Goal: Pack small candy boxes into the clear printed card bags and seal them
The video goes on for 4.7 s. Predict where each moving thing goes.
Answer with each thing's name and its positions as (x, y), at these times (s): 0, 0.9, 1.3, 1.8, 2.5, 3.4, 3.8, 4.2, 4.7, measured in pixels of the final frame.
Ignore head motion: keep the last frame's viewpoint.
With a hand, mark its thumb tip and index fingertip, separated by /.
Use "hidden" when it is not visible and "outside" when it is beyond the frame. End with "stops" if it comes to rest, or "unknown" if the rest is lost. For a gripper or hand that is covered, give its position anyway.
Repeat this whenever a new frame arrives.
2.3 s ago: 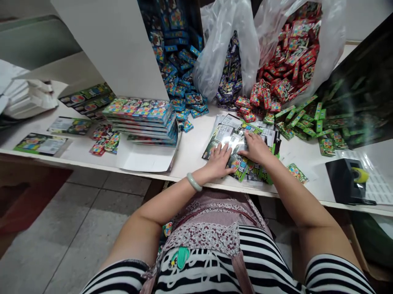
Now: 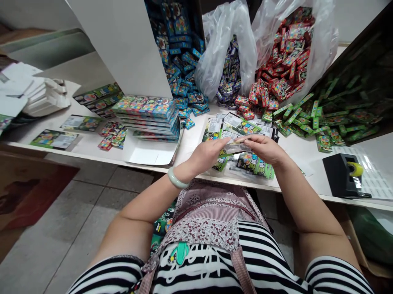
clear printed card bag: (235, 145) (226, 146) (231, 148) (230, 171) (224, 174) (220, 176) (225, 177) (228, 175) (229, 173)
left hand: (220, 148)/(231, 140) (224, 160)/(226, 152) (223, 173)/(229, 161) (227, 159)/(227, 140) (222, 153)/(222, 152) (222, 158)/(220, 158) (225, 159)/(224, 157) (223, 155)/(220, 153) (221, 152)/(219, 151)
right hand: (243, 141)/(236, 141) (234, 154)/(240, 152) (239, 156)/(244, 155) (246, 161)/(254, 146) (240, 155)/(242, 152) (234, 161)/(235, 160) (236, 160)/(236, 159) (285, 148)/(282, 146) (293, 152)/(292, 152)

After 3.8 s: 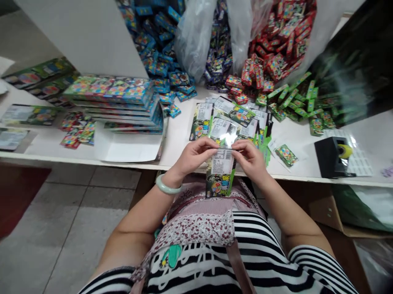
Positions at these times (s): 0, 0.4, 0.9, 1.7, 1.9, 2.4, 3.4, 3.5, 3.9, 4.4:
clear printed card bag: (220, 171) (221, 168) (221, 166) (220, 168) (221, 167) (222, 170) (213, 138) (216, 142) (216, 146) (215, 142)
green candy box: hidden hidden hidden hidden hidden hidden (294, 121) (289, 123) (265, 130) (260, 136)
left hand: (219, 151)/(217, 149) (216, 146)/(212, 144) (214, 143)/(211, 142) (222, 144)/(218, 146) (222, 143)/(218, 145) (225, 148)/(221, 141) (200, 137)/(190, 128) (200, 142)/(191, 129) (211, 157)/(214, 131) (212, 155)/(215, 125)
right hand: (232, 151)/(231, 150) (279, 134)/(277, 132) (286, 137)/(285, 138) (219, 142)/(228, 145) (216, 141)/(227, 144) (219, 146)/(221, 142) (300, 121)/(298, 121) (292, 124)/(289, 123) (270, 130)/(268, 125) (257, 131)/(257, 119)

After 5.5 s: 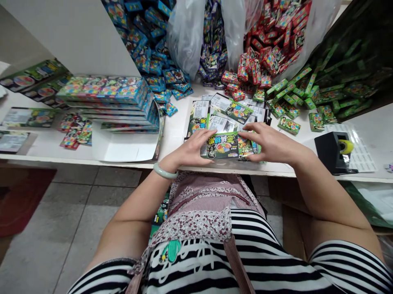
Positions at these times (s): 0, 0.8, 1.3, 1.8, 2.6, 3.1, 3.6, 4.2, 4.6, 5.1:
clear printed card bag: (218, 147) (208, 137) (200, 134) (207, 137) (213, 142) (217, 142) (203, 134) (197, 133) (199, 133) (201, 138)
red candy box: hidden hidden hidden (247, 124) (244, 142) (236, 137) hidden hidden hidden hidden
left hand: (212, 161)/(219, 131) (207, 153)/(203, 123) (202, 149)/(197, 120) (206, 155)/(202, 124) (208, 159)/(211, 128) (213, 159)/(214, 128) (204, 153)/(199, 121) (199, 152)/(191, 118) (200, 153)/(192, 118) (200, 156)/(196, 125)
right hand: (245, 156)/(234, 136) (248, 92)/(249, 88) unknown

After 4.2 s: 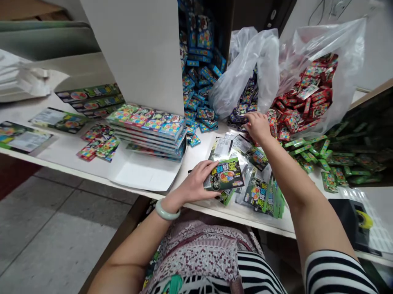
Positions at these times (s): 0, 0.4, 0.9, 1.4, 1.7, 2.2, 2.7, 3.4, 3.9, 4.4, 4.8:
clear printed card bag: (222, 176) (225, 176) (225, 180) (227, 184) (232, 189) (234, 187) (234, 190) (232, 192) (237, 194) (232, 184) (225, 188)
purple candy box: hidden hidden (261, 180) (267, 188) (265, 196) (267, 190) (265, 195) (261, 194) (260, 199) hidden hidden
left hand: (219, 194)/(221, 161) (221, 195)/(223, 161) (220, 198)/(223, 167) (222, 200)/(228, 171) (224, 205)/(234, 176) (226, 204)/(234, 173) (226, 207)/(235, 177) (225, 210)/(234, 179) (227, 209)/(236, 178) (229, 203)/(231, 170) (222, 217)/(224, 174)
right hand: (244, 122)/(243, 117) (242, 114)/(238, 111) (260, 186)/(258, 178) (267, 199)/(266, 180) (268, 208)/(258, 190) (270, 203)/(266, 182) (267, 209)/(260, 191) (262, 206)/(256, 186) (259, 213)/(254, 190) (256, 190)/(250, 178) (236, 153)/(233, 146)

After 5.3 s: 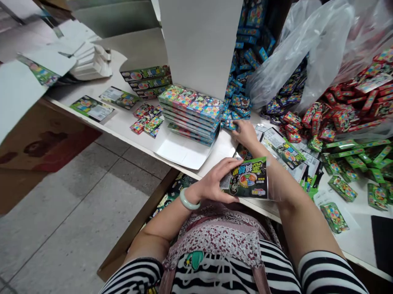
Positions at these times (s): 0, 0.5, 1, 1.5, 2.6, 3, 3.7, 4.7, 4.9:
clear printed card bag: (247, 179) (248, 175) (255, 175) (260, 179) (271, 182) (278, 205) (271, 211) (275, 214) (274, 214)
blue candy box: (230, 124) (285, 169) (290, 181) (305, 197) (295, 193) (290, 182) (279, 188) (281, 192) (281, 192)
left hand: (239, 207)/(245, 162) (242, 197)/(251, 162) (249, 193)/(256, 161) (249, 192)/(262, 165) (258, 198)/(267, 167) (270, 198)/(272, 170) (275, 185)/(274, 180) (276, 194)/(273, 190) (275, 194)/(272, 191)
right hand: (233, 131)/(232, 124) (296, 177)/(288, 161) (296, 183)/(297, 172) (306, 212)/(302, 189) (285, 199)/(289, 182) (298, 193)/(315, 184) (290, 193)/(290, 188) (290, 194)/(287, 193) (288, 192)/(288, 195)

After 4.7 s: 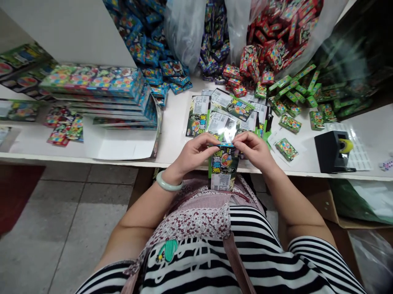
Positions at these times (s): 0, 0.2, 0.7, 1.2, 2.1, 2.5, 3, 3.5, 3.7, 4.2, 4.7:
clear printed card bag: (224, 167) (224, 168) (225, 166) (224, 163) (227, 165) (221, 165) (222, 164) (76, 43) (71, 72) (82, 69) (82, 69)
clear printed card bag: (233, 105) (233, 105) (233, 105) (233, 105) (233, 105) (233, 105) (233, 105) (233, 105) (233, 105) (232, 106) (245, 89)
left hand: (220, 149)/(220, 146) (220, 150)/(219, 148) (220, 147)/(221, 145) (215, 141)/(215, 140) (225, 144)/(223, 143) (221, 141)/(220, 143) (226, 150)/(221, 139) (56, 75)/(52, 50) (93, 86)/(99, 68) (209, 135)/(212, 123) (221, 135)/(220, 120)
right hand: (232, 144)/(234, 145) (231, 143)/(235, 147) (234, 146)/(232, 145) (285, 126)/(282, 128) (237, 141)/(242, 142) (219, 140)/(229, 141) (220, 141)/(226, 137) (235, 129)/(235, 129) (229, 143)/(229, 142) (239, 116)/(245, 103) (257, 96)/(259, 97)

